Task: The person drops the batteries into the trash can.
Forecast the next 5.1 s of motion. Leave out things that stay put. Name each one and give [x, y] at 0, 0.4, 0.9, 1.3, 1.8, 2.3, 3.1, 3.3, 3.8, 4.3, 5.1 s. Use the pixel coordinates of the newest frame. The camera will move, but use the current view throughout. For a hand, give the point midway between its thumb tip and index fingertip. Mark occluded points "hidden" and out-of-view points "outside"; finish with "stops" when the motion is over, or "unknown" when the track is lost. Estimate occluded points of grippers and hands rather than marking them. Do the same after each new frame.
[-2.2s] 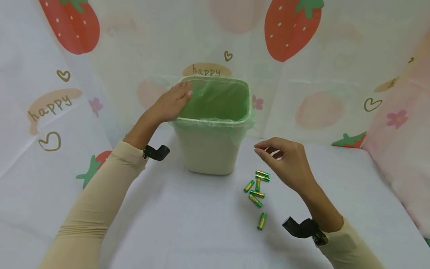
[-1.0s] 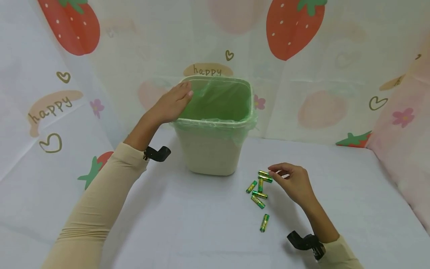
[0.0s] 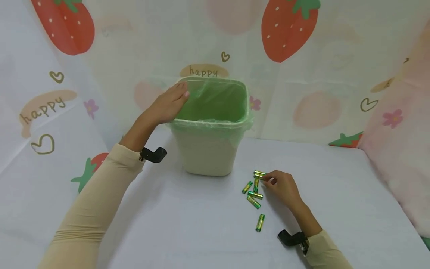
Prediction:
green and gold battery: [260, 177] [260, 177] [261, 178] [262, 178] [263, 179] [264, 180] [264, 171] [265, 168] [262, 161] [259, 143] [249, 108]
right hand: [258, 178] [257, 179] [258, 177] [259, 177] [261, 178] [261, 180] [262, 172] [263, 169] [260, 162] [259, 146] [249, 112]

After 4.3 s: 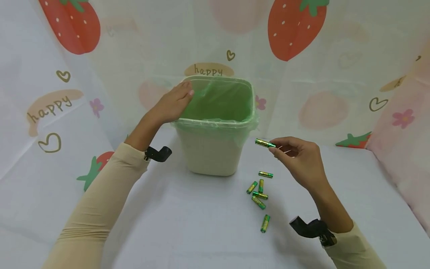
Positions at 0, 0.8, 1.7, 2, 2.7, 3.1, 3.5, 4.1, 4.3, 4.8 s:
green and gold battery: [265, 143] [255, 107] [232, 85] [225, 89] [223, 91] hidden hidden hidden hidden hidden
right hand: [265, 147] [255, 111] [233, 88] [226, 90] [223, 90] [223, 89] [229, 89] [247, 96] [251, 100] [261, 111]

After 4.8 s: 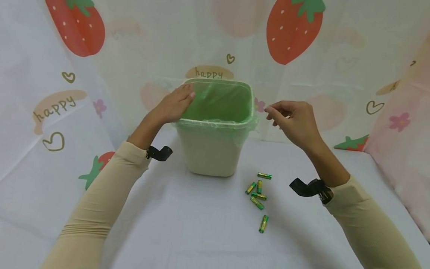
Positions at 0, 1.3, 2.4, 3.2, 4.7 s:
right hand: [260, 113] [264, 147] [263, 163] [262, 172] [261, 178]

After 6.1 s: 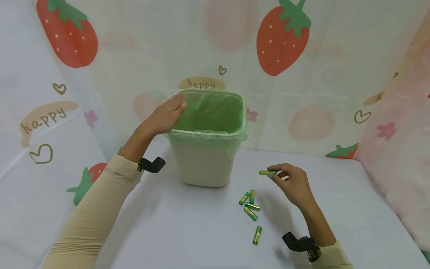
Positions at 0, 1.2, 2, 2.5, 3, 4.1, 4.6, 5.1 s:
green and gold battery: [267, 173] [266, 147] [251, 119] [236, 116] [219, 117] hidden hidden hidden
right hand: [262, 170] [262, 147] [246, 121] [232, 118] [216, 118] [210, 123] [216, 121] [228, 122]

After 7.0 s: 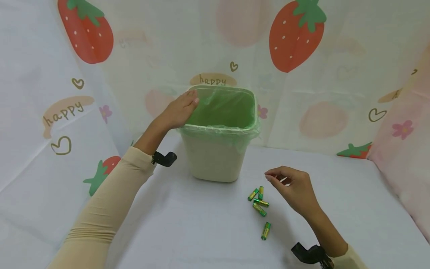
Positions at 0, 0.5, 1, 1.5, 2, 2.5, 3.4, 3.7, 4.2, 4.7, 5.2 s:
green and gold battery: [261, 203] [261, 203] [261, 203] [261, 203] [261, 202] [261, 202] [262, 203] [263, 201] [264, 200] [265, 195] [268, 191]
right hand: [260, 173] [261, 182] [259, 188] [257, 194] [257, 197] [256, 198] [257, 200] [257, 199] [258, 197] [260, 192] [262, 189]

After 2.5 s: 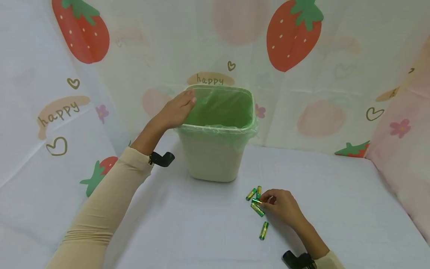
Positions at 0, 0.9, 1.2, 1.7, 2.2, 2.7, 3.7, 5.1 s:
green and gold battery: [259, 202] [260, 202] [261, 201] [262, 200] [263, 195] [266, 191] [264, 188] [251, 177]
right hand: [255, 198] [255, 200] [256, 199] [256, 197] [258, 192] [260, 188] [258, 186] [246, 178]

